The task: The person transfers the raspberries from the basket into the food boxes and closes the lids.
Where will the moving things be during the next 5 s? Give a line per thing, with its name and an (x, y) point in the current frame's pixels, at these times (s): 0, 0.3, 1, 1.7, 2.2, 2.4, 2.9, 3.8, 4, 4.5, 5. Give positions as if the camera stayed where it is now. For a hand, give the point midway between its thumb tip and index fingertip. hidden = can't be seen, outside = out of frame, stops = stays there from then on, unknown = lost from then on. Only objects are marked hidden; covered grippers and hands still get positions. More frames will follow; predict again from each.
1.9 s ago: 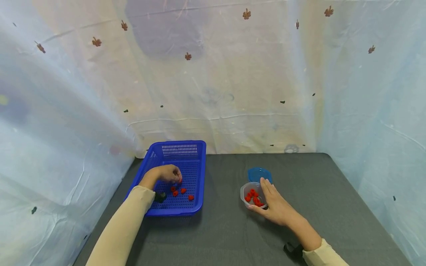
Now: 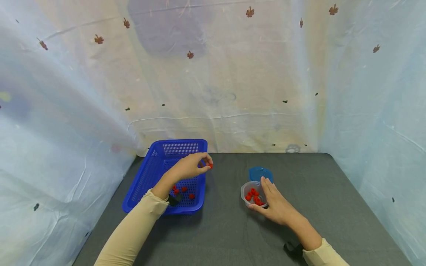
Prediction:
red raspberry: (210, 166) (219, 169) (238, 176) (249, 191) hidden hidden hidden hidden hidden hidden hidden
left hand: (208, 169) (216, 172) (235, 179) (247, 185) (232, 177) (224, 173) (204, 166) (182, 173) (179, 175) (174, 183) (172, 188)

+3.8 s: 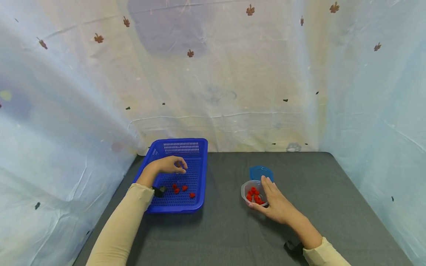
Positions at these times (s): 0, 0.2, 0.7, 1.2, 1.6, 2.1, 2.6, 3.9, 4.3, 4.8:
red raspberry: (174, 186) (174, 186) (174, 186) (174, 186) (175, 186) (175, 186) (176, 185) (192, 161) (202, 161) (214, 165)
left hand: (182, 172) (179, 175) (174, 183) (173, 187) (172, 188) (171, 188) (172, 186) (189, 164) (201, 164) (213, 168)

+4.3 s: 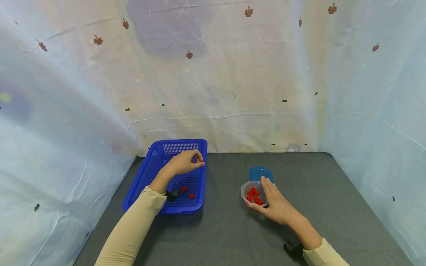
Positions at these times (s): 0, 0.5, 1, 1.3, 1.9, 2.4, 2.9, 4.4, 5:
red raspberry: (202, 162) (213, 166) (227, 171) (233, 176) (245, 183) (247, 191) stops
left hand: (200, 165) (212, 169) (225, 175) (232, 179) (244, 186) (236, 175) (208, 168) (182, 187) (180, 190)

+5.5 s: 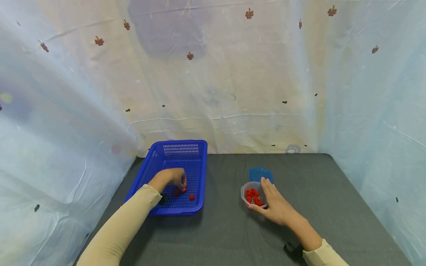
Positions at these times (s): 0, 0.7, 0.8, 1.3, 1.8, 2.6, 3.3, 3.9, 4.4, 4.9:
red raspberry: (184, 190) (184, 190) (184, 190) (185, 184) (188, 179) (200, 169) (220, 173) (237, 180) (248, 191) hidden
left hand: (180, 190) (180, 191) (180, 191) (181, 186) (183, 179) (197, 171) (217, 175) (235, 182) (245, 187) (229, 177)

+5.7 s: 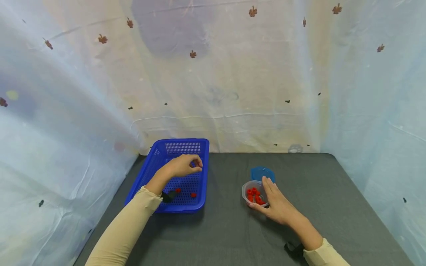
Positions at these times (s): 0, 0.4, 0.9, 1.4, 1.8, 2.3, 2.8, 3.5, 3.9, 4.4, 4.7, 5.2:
red raspberry: (178, 191) (178, 191) (178, 191) (178, 191) (178, 191) (178, 190) (179, 190) (180, 189) (181, 184) (187, 177) (192, 173) (201, 169)
left hand: (199, 170) (188, 175) (178, 184) (173, 189) (173, 192) (174, 192) (175, 192) (176, 189) (177, 185) (184, 177) (189, 173) (197, 172)

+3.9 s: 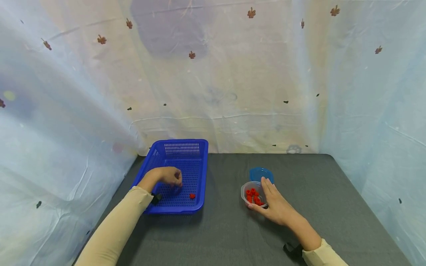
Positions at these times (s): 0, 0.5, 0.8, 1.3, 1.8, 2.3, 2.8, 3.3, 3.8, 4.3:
red raspberry: (180, 185) (186, 178) (191, 173) (200, 170) (209, 169) (223, 174) (238, 177) (250, 184) hidden hidden
left hand: (176, 185) (183, 178) (188, 174) (196, 172) (206, 172) (221, 176) (236, 180) (248, 186) (238, 180) (219, 173)

